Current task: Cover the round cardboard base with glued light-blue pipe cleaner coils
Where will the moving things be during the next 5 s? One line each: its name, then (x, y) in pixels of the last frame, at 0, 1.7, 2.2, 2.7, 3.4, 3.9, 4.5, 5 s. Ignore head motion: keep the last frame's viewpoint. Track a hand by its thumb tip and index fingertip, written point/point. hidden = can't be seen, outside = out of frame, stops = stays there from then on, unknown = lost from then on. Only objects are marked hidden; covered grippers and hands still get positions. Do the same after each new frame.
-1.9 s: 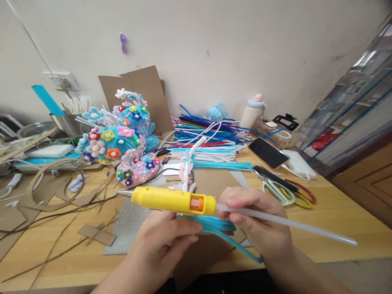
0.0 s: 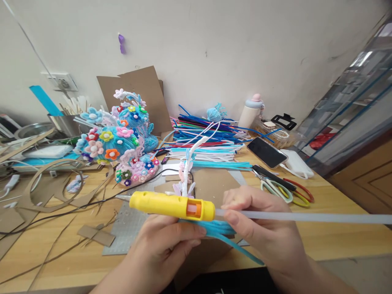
yellow hot glue gun: (170, 206) hidden hidden hidden (264, 241) (273, 236) (276, 231) (278, 226)
round blue-coiled cardboard base with white stem: (206, 228) (192, 227) (192, 227) (193, 227) (192, 227) (192, 225) (189, 225) (189, 226)
light-blue pipe cleaner: (238, 247) (212, 265) (228, 263) (228, 256) (230, 256) (227, 252) stops
left hand: (195, 237)/(204, 236) (173, 244)/(188, 235) (192, 238)/(181, 225) (194, 238)/(184, 225) (193, 236)/(185, 224) (193, 237)/(183, 225) (184, 239)/(178, 228) (185, 237)/(176, 225)

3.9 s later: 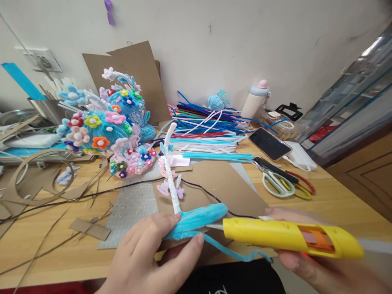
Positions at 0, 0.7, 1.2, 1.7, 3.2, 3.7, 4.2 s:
yellow hot glue gun: (287, 237) (288, 230) (290, 224) hidden (278, 246) (275, 242) (280, 241)
left hand: (193, 237)/(182, 222) (184, 238)/(176, 225) (184, 235)/(174, 222) (193, 238)/(182, 224) stops
right hand: (272, 252)/(279, 256) (267, 237)/(284, 252) (274, 229)/(273, 231) unknown

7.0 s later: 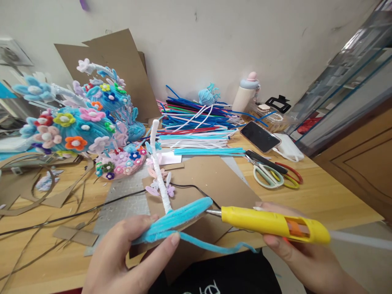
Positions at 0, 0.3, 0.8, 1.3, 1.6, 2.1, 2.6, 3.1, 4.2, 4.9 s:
yellow hot glue gun: (273, 224) (277, 213) (220, 173) (217, 176) stops
round blue-coiled cardboard base with white stem: (173, 221) (174, 222) (174, 225) (175, 224) (175, 224) (176, 223) (175, 226) (175, 228) (178, 243) (173, 242)
light-blue pipe cleaner: (217, 248) (219, 249) (219, 252) (212, 249) (203, 240) (200, 225) (207, 220) (209, 217) (212, 241) (210, 241)
left hand: (168, 236)/(158, 225) (169, 234)/(161, 227) (170, 238)/(160, 229) (170, 237)/(162, 229) (159, 243)/(163, 231) (166, 238)/(162, 232) (165, 243)/(157, 229) (165, 244)/(157, 230) (174, 271)/(179, 250) (176, 258)/(179, 247)
right hand: (256, 228)/(265, 241) (265, 224)/(262, 211) (218, 171)/(220, 180) (216, 261)/(206, 245) (223, 243)/(212, 242) (226, 224)/(213, 227) (216, 213)/(220, 219) (211, 211)/(216, 213) (212, 241)/(220, 246) (204, 244)/(209, 251)

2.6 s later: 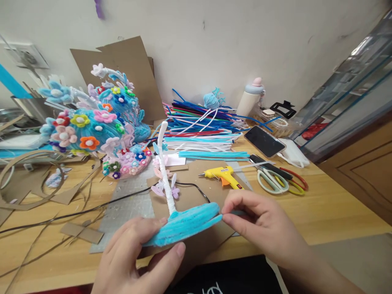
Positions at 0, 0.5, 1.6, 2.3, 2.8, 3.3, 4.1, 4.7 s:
round blue-coiled cardboard base with white stem: (182, 226) (181, 228) (185, 243) (181, 241) (177, 237) (176, 237) (179, 234) (180, 232)
light-blue pipe cleaner: (213, 221) (214, 219) (218, 243) (217, 242) (218, 237) stops
left hand: (173, 242)/(165, 229) (173, 243)/(165, 230) (181, 270)/(188, 248) (184, 257)/(187, 247) (145, 251)/(171, 238) (146, 254)/(160, 254) (172, 254)/(187, 242) (162, 258)/(180, 254)
right hand: (222, 215)/(225, 222) (217, 213)/(222, 215) (218, 242)/(226, 248) (210, 245)/(216, 252) (214, 237)/(221, 247) (211, 238)/(219, 248) (207, 239)/(211, 247) (211, 238)/(205, 227)

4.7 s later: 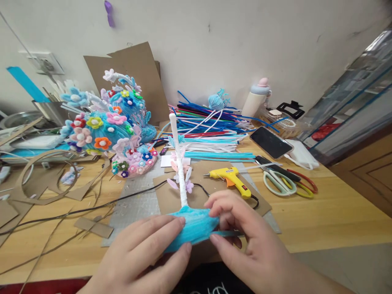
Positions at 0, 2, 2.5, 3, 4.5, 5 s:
yellow hot glue gun: (229, 178) (239, 170) (266, 173) (236, 162) (225, 172) (283, 241)
round blue-coiled cardboard base with white stem: (187, 228) hidden hidden (198, 241) (201, 230) (185, 228)
light-blue pipe cleaner: (224, 234) hidden hidden (244, 263) (246, 247) (217, 251)
right hand: (216, 235)/(211, 224) (241, 182)/(242, 177) (245, 187)/(239, 182) (235, 180)/(228, 171) (222, 186)/(218, 164) (244, 254)/(234, 239)

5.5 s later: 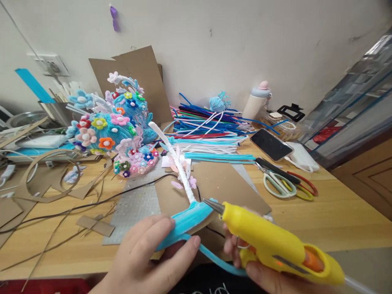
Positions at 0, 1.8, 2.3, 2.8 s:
yellow hot glue gun: (273, 243) hidden hidden (295, 219)
light-blue pipe cleaner: (216, 260) (221, 242) (222, 240) (223, 239)

